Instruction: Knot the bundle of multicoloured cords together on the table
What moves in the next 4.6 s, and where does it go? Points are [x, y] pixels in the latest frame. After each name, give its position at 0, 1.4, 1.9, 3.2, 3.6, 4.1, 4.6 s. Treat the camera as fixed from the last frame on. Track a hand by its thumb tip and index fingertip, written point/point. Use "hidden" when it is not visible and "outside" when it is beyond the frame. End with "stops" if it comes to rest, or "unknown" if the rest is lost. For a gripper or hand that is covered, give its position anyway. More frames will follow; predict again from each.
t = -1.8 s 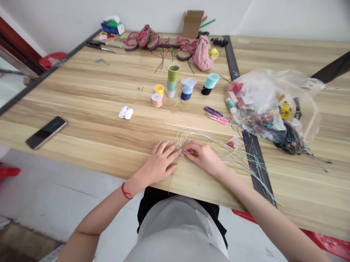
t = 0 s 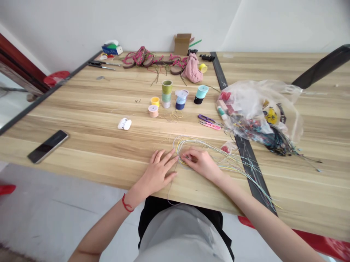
bundle of multicoloured cords: [207, 146] [207, 146] [209, 147] [208, 145] [207, 144] [212, 146] [226, 152]
small clear bag of red beads: [228, 148] [228, 148] [228, 148] [228, 148] [228, 148] [231, 146] [222, 139]
left hand: [176, 172]/[179, 158] [179, 173]/[183, 156] [181, 172]/[182, 154] [186, 179]/[182, 170] [183, 182]/[182, 165] [179, 178]/[183, 161] [193, 157]/[195, 146]
right hand: [182, 157]/[182, 160] [200, 165]/[194, 162] [197, 178]/[194, 168] [193, 161]/[189, 161] [190, 160]/[188, 163] [226, 147]/[224, 146] [217, 142]/[218, 139]

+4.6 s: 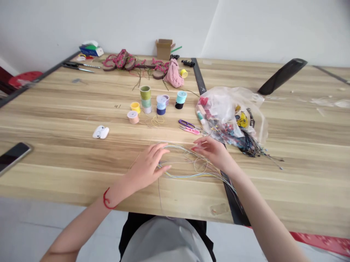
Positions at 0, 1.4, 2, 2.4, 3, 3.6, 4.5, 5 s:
small clear bag of red beads: [198, 146] [174, 152] [168, 152] [168, 152] [168, 152] [169, 154] stops
left hand: [170, 166]/[172, 155] [169, 152]/[169, 148] [168, 151]/[168, 147] [168, 150]/[168, 147] [167, 150]/[168, 148] [170, 152]/[169, 150] [170, 153]/[169, 154] [170, 155]/[168, 157]
right hand: [193, 149]/[195, 145] [170, 161]/[170, 156] [170, 159]/[171, 155] [172, 156]/[171, 154] [170, 158]/[170, 157] [169, 162]/[169, 160] [168, 161]/[170, 166] [168, 160]/[169, 165]

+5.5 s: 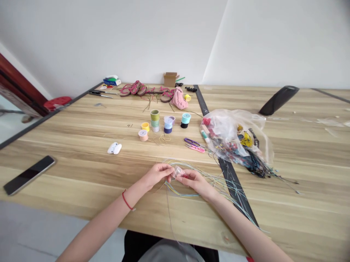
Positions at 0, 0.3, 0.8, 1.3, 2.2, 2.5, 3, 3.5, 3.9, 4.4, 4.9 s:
bundle of multicoloured cords: [207, 177] [207, 177] [207, 177] [207, 177] [207, 177] [207, 177] [207, 177] [193, 175] [190, 172] stops
small clear bag of red beads: [177, 172] [177, 173] [176, 173] [176, 174] [178, 170] [201, 158] stops
left hand: [176, 169]/[174, 176] [175, 171]/[175, 174] [174, 174]/[172, 178] [176, 176]/[172, 176] [171, 169]/[172, 170] [165, 161]/[162, 161] [171, 168]/[169, 167] [166, 168]/[171, 172] stops
right hand: [176, 177]/[176, 181] [176, 177]/[180, 183] [175, 179]/[176, 183] [176, 177]/[180, 184] [178, 173]/[179, 175] [195, 158]/[198, 156] [181, 177]/[176, 178] [178, 186]/[174, 186] [179, 182]/[179, 186] [175, 183]/[173, 186] [174, 183]/[173, 186]

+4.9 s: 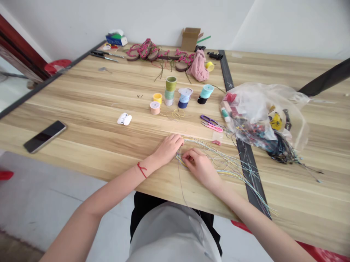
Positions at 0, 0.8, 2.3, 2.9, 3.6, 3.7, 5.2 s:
bundle of multicoloured cords: [210, 148] [215, 151] [216, 160] [211, 159] [209, 158] [209, 157] [225, 150]
left hand: [179, 144]/[182, 148] [179, 144]/[181, 148] [178, 140]/[179, 140] [184, 141]/[181, 139] [182, 142]/[183, 143] [181, 140]/[183, 142] [192, 151]/[183, 142]
right hand: [185, 158]/[184, 161] [227, 173]/[227, 175] [198, 144]/[192, 146] [192, 146]/[191, 144] [192, 148]/[192, 147] [195, 144]/[197, 138] [195, 156]/[196, 157]

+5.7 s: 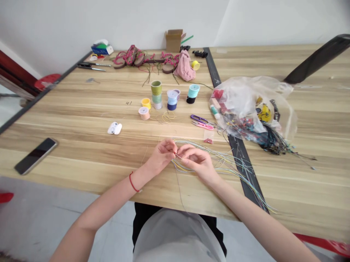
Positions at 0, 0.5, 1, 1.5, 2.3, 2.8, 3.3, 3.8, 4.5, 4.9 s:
bundle of multicoloured cords: [208, 151] [208, 151] [209, 151] [217, 156] [205, 157] [206, 153] [206, 151] [203, 149] stops
left hand: [178, 157]/[173, 146] [179, 157]/[174, 147] [182, 160]/[173, 158] [176, 160]/[167, 160] [161, 143]/[176, 140] [174, 150]/[178, 149] [175, 177]/[173, 176] [170, 171]/[172, 174] [167, 166]/[169, 167] [165, 165]/[166, 167]
right hand: [182, 161]/[183, 160] [181, 161]/[182, 161] [180, 160]/[181, 160] [186, 153]/[186, 154] [179, 130]/[176, 132] [229, 140]/[232, 145] [185, 163]/[183, 166] [180, 160]/[180, 164] [176, 160]/[176, 164] [179, 159]/[177, 162]

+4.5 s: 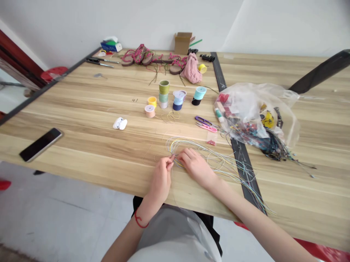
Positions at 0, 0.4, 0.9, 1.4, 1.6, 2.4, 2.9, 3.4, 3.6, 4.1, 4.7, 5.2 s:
left hand: [170, 163]/[172, 164] [168, 162]/[169, 164] [168, 163]/[169, 165] [170, 165]/[173, 162] [171, 167]/[174, 164] [176, 174]/[178, 173] [177, 179]/[180, 161] [175, 182]/[178, 162] stops
right hand: [179, 159]/[179, 162] [182, 158]/[180, 160] [182, 162]/[176, 164] [182, 163]/[175, 161] [183, 163]/[174, 161] [183, 162]/[176, 162] [182, 163]/[175, 161] [183, 164]/[175, 161] [183, 164]/[175, 161] [185, 164]/[175, 161] [194, 161]/[183, 160] [233, 153]/[225, 150]

